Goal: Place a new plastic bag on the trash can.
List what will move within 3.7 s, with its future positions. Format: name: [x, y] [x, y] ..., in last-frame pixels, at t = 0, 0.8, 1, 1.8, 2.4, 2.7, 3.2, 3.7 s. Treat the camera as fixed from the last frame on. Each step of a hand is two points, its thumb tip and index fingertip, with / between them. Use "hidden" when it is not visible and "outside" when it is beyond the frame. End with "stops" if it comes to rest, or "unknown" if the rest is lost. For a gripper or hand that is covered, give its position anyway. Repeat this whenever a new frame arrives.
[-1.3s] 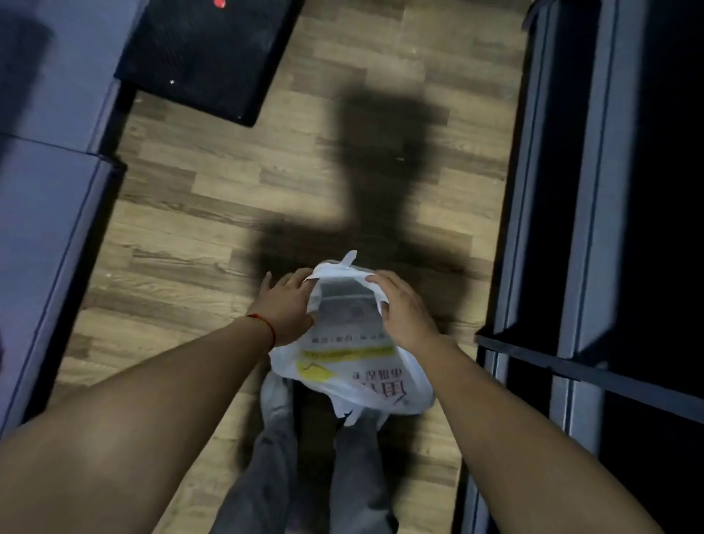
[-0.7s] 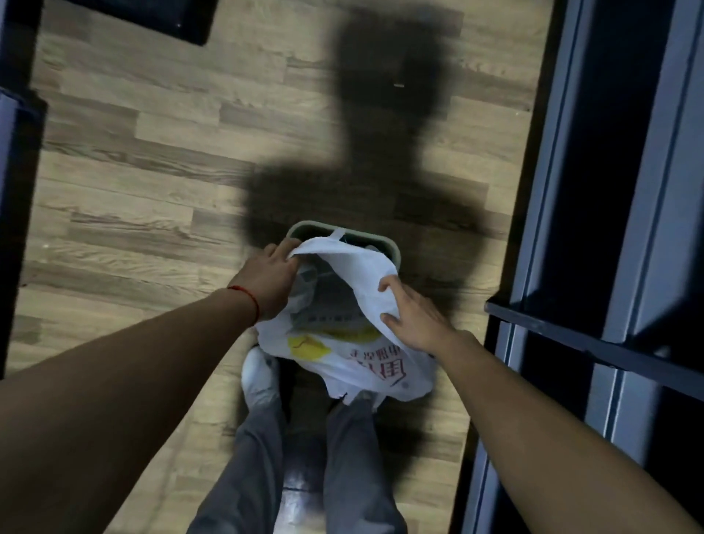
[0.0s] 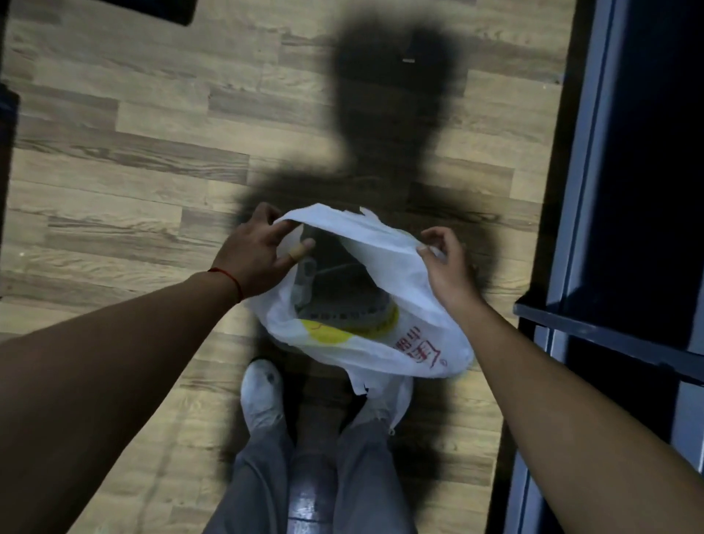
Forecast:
white plastic bag with red and yellow print: [359, 295] [343, 288] [348, 292] [342, 291] [349, 291] [350, 291] [351, 291] [345, 289]
left hand: [309, 242]/[301, 218] [290, 284]/[272, 217] [286, 312]/[257, 271] [278, 368]/[279, 317] [309, 269]/[313, 234] [318, 282]/[316, 240] [331, 251]/[328, 209] [319, 233]/[302, 199]
right hand: [418, 243]/[417, 235] [423, 254]/[438, 231] [409, 325]/[424, 304] [380, 359]/[405, 308] [328, 302]/[327, 269] [318, 307]/[329, 274] [330, 310]/[338, 293] [316, 297]/[321, 272]

